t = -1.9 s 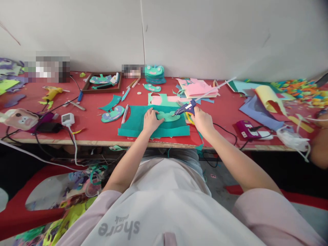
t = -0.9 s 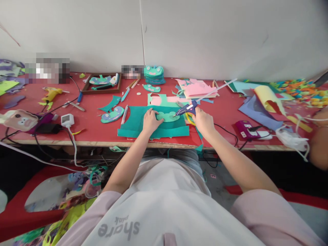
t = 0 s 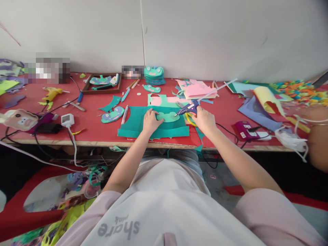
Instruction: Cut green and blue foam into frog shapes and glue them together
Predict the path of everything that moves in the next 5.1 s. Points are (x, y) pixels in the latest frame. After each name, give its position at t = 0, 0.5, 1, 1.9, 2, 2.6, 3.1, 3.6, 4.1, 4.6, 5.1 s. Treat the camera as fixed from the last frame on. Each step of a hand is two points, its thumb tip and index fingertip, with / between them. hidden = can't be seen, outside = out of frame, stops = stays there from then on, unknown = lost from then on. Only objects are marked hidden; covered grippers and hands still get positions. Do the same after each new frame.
blue hot glue gun: (191, 108) (178, 106) (174, 109) (176, 109) (179, 109) (182, 110) (182, 109) (184, 110) (188, 110) (192, 110) (192, 108)
right hand: (193, 115)/(197, 111) (176, 115)/(185, 108) (175, 117)/(181, 111) (181, 115)/(182, 110) (183, 116)/(185, 111) (181, 118)/(189, 112) (180, 118)/(188, 113) (184, 118)/(190, 113) (191, 118)/(193, 113) (195, 118)/(197, 114) (194, 116)/(197, 113)

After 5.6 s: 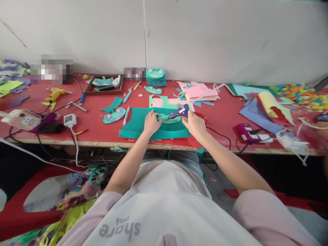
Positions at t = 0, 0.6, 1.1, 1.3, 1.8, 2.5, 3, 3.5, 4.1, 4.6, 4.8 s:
blue hot glue gun: (181, 111) (181, 112) (181, 112) (180, 112) (181, 112) (181, 113) (184, 113) (185, 113) (189, 113) (193, 112) (194, 111)
right hand: (184, 119)/(188, 114) (180, 120)/(187, 114) (180, 120)/(187, 114) (183, 120)/(187, 114) (185, 120)/(187, 114) (186, 120)/(187, 114) (187, 121)/(189, 116) (189, 121)/(190, 116) (192, 120)/(195, 116) (195, 120)/(198, 116) (197, 119)/(199, 116)

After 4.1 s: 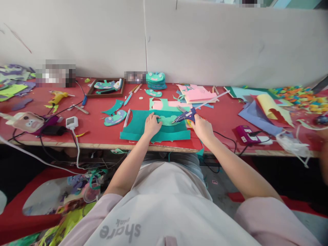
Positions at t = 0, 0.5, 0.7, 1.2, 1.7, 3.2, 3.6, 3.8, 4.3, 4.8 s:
blue hot glue gun: (189, 115) (192, 114) (194, 113) (193, 112) (193, 112) (208, 108) (207, 113) (208, 113) stops
right hand: (192, 122)/(195, 118) (195, 122)/(198, 119) (197, 121)/(199, 118) (197, 119)/(199, 117) (196, 119)/(198, 116) (207, 115)/(210, 115) (206, 116)/(214, 115) (199, 104)/(199, 105) (167, 113)/(166, 114) (185, 112)/(180, 114)

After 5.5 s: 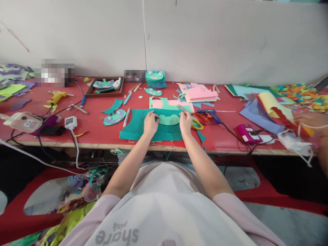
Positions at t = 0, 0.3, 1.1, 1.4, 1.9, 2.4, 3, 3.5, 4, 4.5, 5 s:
light green frog-shaped foam cutout: (169, 120) (169, 120) (169, 120) (169, 119) (169, 120) (167, 110) (167, 110) (164, 113) (154, 114) (154, 114) (164, 107)
left hand: (157, 119)/(159, 118) (156, 117)/(159, 115) (157, 119)/(158, 117) (156, 119)/(159, 118) (157, 118)/(159, 118) (155, 111)/(156, 112) (158, 110)/(157, 112) (164, 114)/(163, 112) (156, 110)/(155, 106) (151, 110)/(147, 100) (151, 109)/(152, 108)
right hand: (183, 113)/(180, 115) (185, 111)/(181, 113) (184, 111)/(181, 114) (184, 111)/(181, 115) (184, 111)/(181, 115) (183, 111)/(180, 113) (165, 119)/(164, 117) (168, 120)/(164, 121) (166, 123)/(161, 123) (169, 120)/(164, 121) (175, 114)/(176, 116)

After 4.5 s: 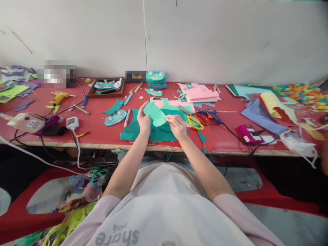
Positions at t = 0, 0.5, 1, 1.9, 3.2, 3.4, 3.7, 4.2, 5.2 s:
light green frog-shaped foam cutout: (155, 114) (165, 108) (172, 110) (171, 113) (171, 119) stops
left hand: (152, 110)/(147, 101) (151, 109)/(153, 109) (158, 114)/(160, 114) (159, 115)/(160, 118) (159, 119)/(159, 122) stops
right hand: (169, 120)/(165, 122) (175, 115)/(176, 116) (181, 112)/(183, 114) (180, 116)/(183, 118) (180, 121)/(182, 123) stops

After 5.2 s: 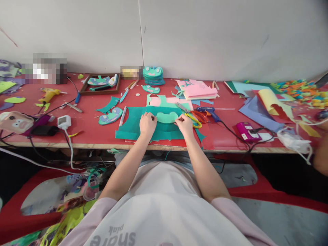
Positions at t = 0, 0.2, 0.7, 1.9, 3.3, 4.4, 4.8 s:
dark green frog-shaped foam cutout: hidden hidden hidden (167, 118) (167, 117) (165, 112) (165, 111)
left hand: (154, 117)/(155, 120) (154, 118)/(154, 121) (154, 117)/(154, 119) (159, 117)/(158, 111) (161, 112)/(159, 116) (159, 111)/(157, 115) (158, 109)/(157, 113)

